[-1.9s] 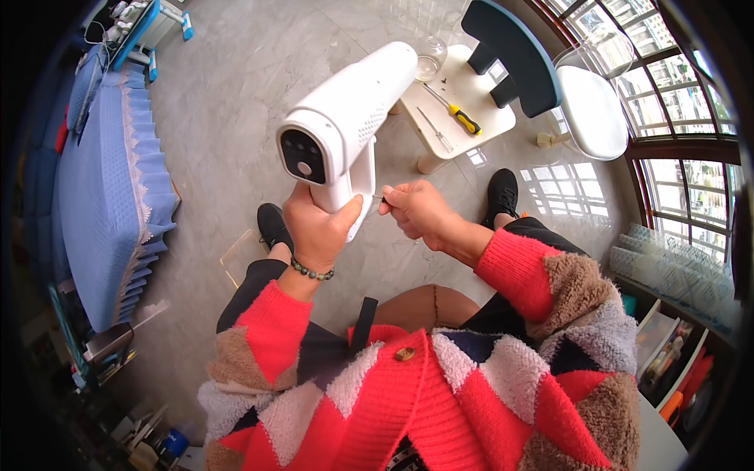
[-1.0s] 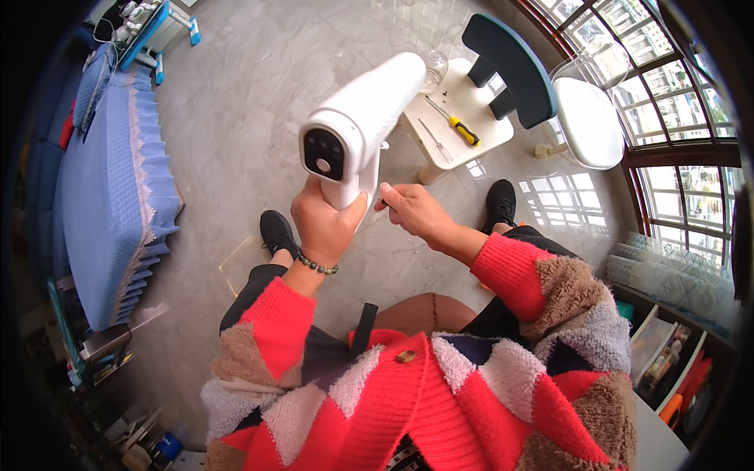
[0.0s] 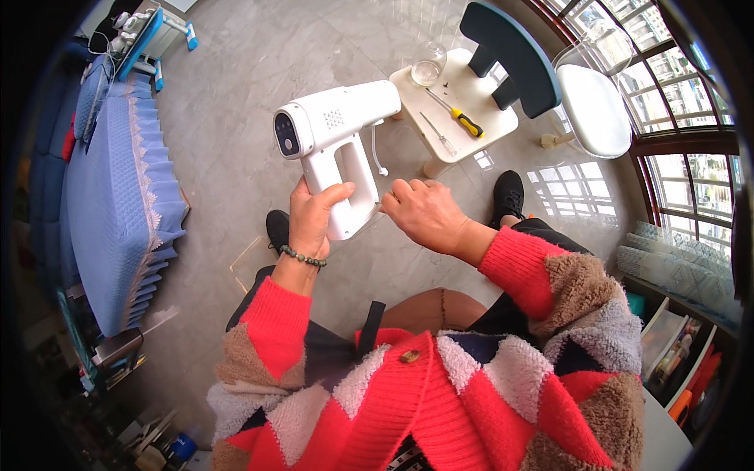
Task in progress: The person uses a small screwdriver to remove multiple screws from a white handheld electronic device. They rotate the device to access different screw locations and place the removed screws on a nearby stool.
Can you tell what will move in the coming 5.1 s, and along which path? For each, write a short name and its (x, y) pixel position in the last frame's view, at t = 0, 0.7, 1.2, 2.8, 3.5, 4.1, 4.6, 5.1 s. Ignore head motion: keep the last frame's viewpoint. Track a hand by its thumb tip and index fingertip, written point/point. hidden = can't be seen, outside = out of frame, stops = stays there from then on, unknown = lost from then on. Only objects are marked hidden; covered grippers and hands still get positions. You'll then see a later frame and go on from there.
white handheld spray gun: (332, 135) (328, 138) (347, 140) (338, 154) (333, 145) (331, 139) (334, 144) (342, 146)
small black-handled screwdriver: (382, 205) (390, 194) (385, 208) (388, 230) (379, 220) (381, 215) (381, 225) (381, 227)
left hand: (347, 182)/(339, 171) (356, 176)/(350, 168) (361, 197)/(352, 183) (352, 219)/(347, 204) (353, 212)/(345, 193) (347, 203)/(341, 186) (346, 202)/(342, 191) (357, 206)/(352, 193)
right hand: (397, 210)/(401, 208) (387, 199)/(400, 194) (383, 201)/(395, 216) (397, 239)/(406, 237) (383, 212)/(396, 220) (389, 224)/(405, 219) (385, 224)/(400, 221) (389, 222)/(403, 226)

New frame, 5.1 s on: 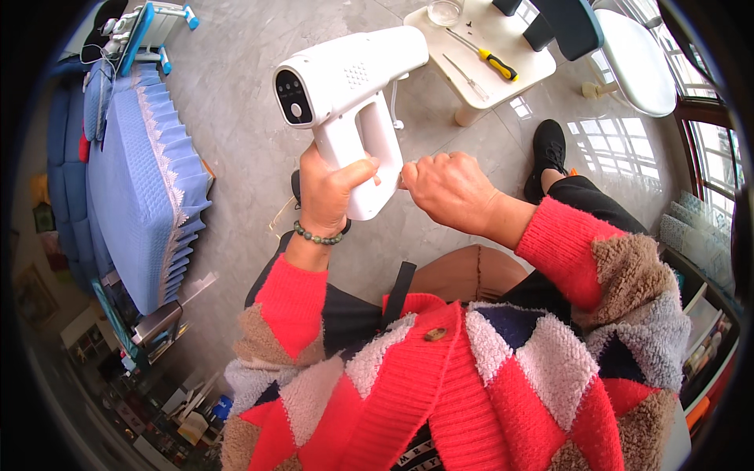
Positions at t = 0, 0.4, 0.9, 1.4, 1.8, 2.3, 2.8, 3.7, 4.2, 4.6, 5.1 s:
white handheld spray gun: (348, 97) (316, 94) (332, 119) (349, 136) (351, 137) (340, 137) (358, 140) (355, 136) (328, 113) (323, 96) (332, 99)
small black-handled screwdriver: (403, 184) (429, 171) (412, 234) (421, 251) (418, 256) (415, 252) (409, 259) (405, 263) (482, 94) (491, 34) (479, 31)
left hand: (371, 163)/(366, 147) (340, 156)/(332, 142) (313, 196)/(324, 177) (328, 194)/(338, 182) (328, 193)/(340, 183) (349, 184)/(348, 177) (349, 191)/(355, 184) (341, 190)/(349, 181) (334, 154)/(336, 152) (346, 128)/(349, 133) (353, 135)/(358, 141)
right hand: (412, 177)/(428, 182) (426, 159)/(434, 189) (413, 228)/(419, 245) (431, 257)/(435, 268) (428, 264)/(433, 267) (425, 256)/(428, 262) (424, 272)/(430, 267) (425, 281)/(429, 276) (475, 98)/(486, 118) (488, 35)/(488, 34) (478, 33)/(481, 34)

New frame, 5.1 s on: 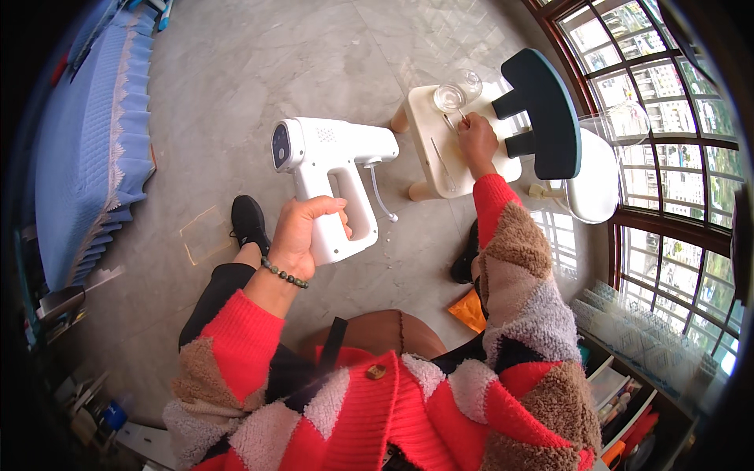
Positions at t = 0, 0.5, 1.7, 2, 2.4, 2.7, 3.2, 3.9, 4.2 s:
white handheld spray gun: (330, 155) (328, 154) (328, 146) (330, 147) (306, 137) (320, 165) (339, 186) (340, 183) (333, 176)
small black-handled screwdriver: (465, 121) (478, 138) (411, 251) (413, 254) (365, 255) (360, 294) (355, 304) (356, 299) (349, 297)
left hand: (339, 201)/(338, 205) (345, 192)/(346, 195) (361, 193)/(364, 186) (362, 193)/(365, 189) (322, 204)/(322, 193) (310, 229)/(313, 216) (322, 243)/(325, 232) (319, 244)/(322, 232) (314, 237)/(317, 224)
right hand: (464, 123)/(466, 124) (463, 144)/(465, 145) (373, 251)/(378, 244) (372, 254)/(376, 243) (375, 272)/(372, 258) (383, 312)/(387, 307) (378, 325)/(384, 323) (374, 323)/(380, 317) (372, 323)/(372, 322)

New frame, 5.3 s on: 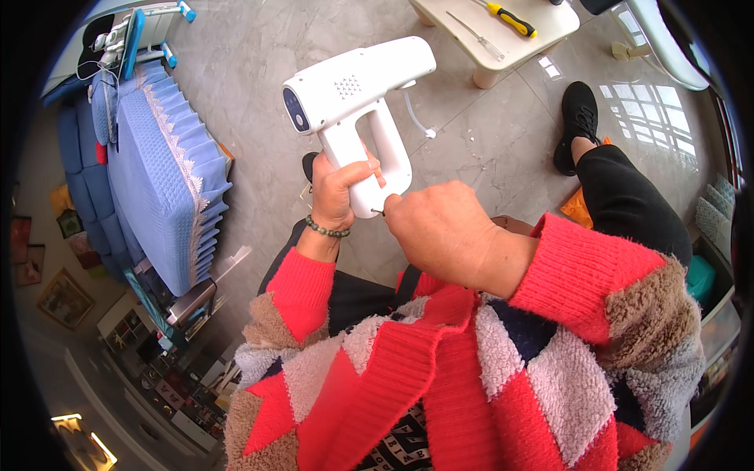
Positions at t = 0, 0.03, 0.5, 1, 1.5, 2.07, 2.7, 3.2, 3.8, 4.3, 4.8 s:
white handheld spray gun: (353, 99) (354, 99) (354, 99) (353, 100) (339, 98) (343, 102) (306, 101) (311, 74) (297, 68) (278, 78) (309, 79)
small black-handled screwdriver: (383, 213) (383, 213) (389, 210) (384, 209) (389, 203) (397, 208) (361, 194) (374, 183) (381, 171) (377, 154) (392, 165)
left hand: (367, 163)/(367, 148) (367, 163)/(367, 148) (370, 160)/(369, 148) (372, 160)/(371, 147) (377, 155)/(370, 138) (383, 155)/(379, 147) (340, 143)/(341, 137) (355, 136)/(345, 124) (352, 120)/(344, 108) (329, 114)/(326, 95) (356, 121)/(350, 105)
right hand: (414, 230)/(413, 226) (414, 229)/(414, 226) (415, 225)/(412, 213) (416, 225)/(416, 219) (392, 201)/(415, 204) (395, 204)/(413, 216) (393, 192)/(394, 190) (377, 188)/(396, 190) (382, 177)/(404, 165) (392, 159)/(389, 147) (381, 156)/(407, 162)

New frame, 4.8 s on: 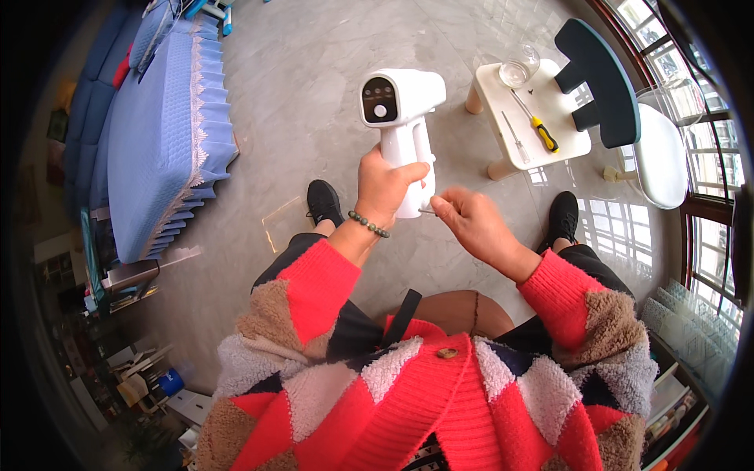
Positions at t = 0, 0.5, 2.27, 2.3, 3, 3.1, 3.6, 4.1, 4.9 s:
white handheld spray gun: (401, 115) (414, 125) (390, 146) (390, 145) (395, 139) (398, 135) (410, 136) (419, 138) (392, 119)
small black-handled screwdriver: (435, 212) (432, 227) (420, 272) (420, 272) (421, 261) (426, 254) (424, 246) (427, 246) (438, 239)
left hand: (424, 166)/(418, 152) (430, 181)/(427, 163) (374, 196)/(378, 188) (374, 196)/(378, 187) (379, 195)/(381, 184) (386, 194)/(388, 182) (406, 195)/(405, 180) (417, 197)/(416, 180) (401, 176)/(398, 162)
right hand: (432, 201)/(445, 214) (433, 227)/(445, 238) (442, 305)/(440, 303) (442, 305)/(440, 304) (440, 292)/(442, 291) (443, 281)/(445, 281) (437, 264)/(445, 262) (436, 264)/(447, 262) (445, 256)/(456, 251)

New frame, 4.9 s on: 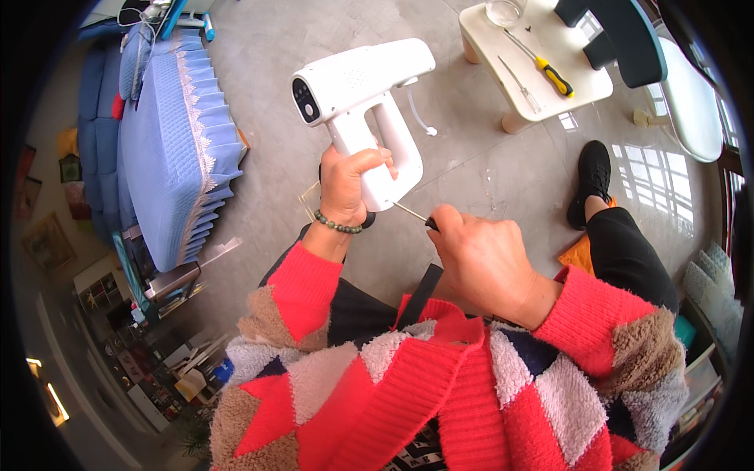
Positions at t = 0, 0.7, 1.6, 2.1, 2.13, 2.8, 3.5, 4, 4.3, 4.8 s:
white handheld spray gun: (357, 94) (363, 96) (388, 108) (396, 109) (397, 110) (408, 114) (395, 108) (411, 98) (377, 90) (424, 88)
small black-handled screwdriver: (429, 221) (422, 240) (413, 241) (408, 238) (408, 238) (409, 238) (427, 221) (440, 221) (431, 201) (444, 210)
left hand: (379, 155)/(377, 139) (365, 156)/(369, 143) (373, 171)/(382, 157) (381, 177)/(388, 159) (383, 178)/(388, 160) (403, 186)/(405, 165) (417, 168)/(418, 150) (421, 167)/(407, 139) (407, 145)/(401, 129) (428, 158)/(411, 131)
right hand: (439, 241)/(451, 234) (432, 256)/(444, 248) (435, 268)/(438, 257) (431, 267)/(435, 259) (431, 266)/(435, 259) (431, 261)/(433, 255) (436, 232)/(443, 222) (437, 203)/(437, 230) (439, 213)/(430, 191) (444, 199)/(445, 221)

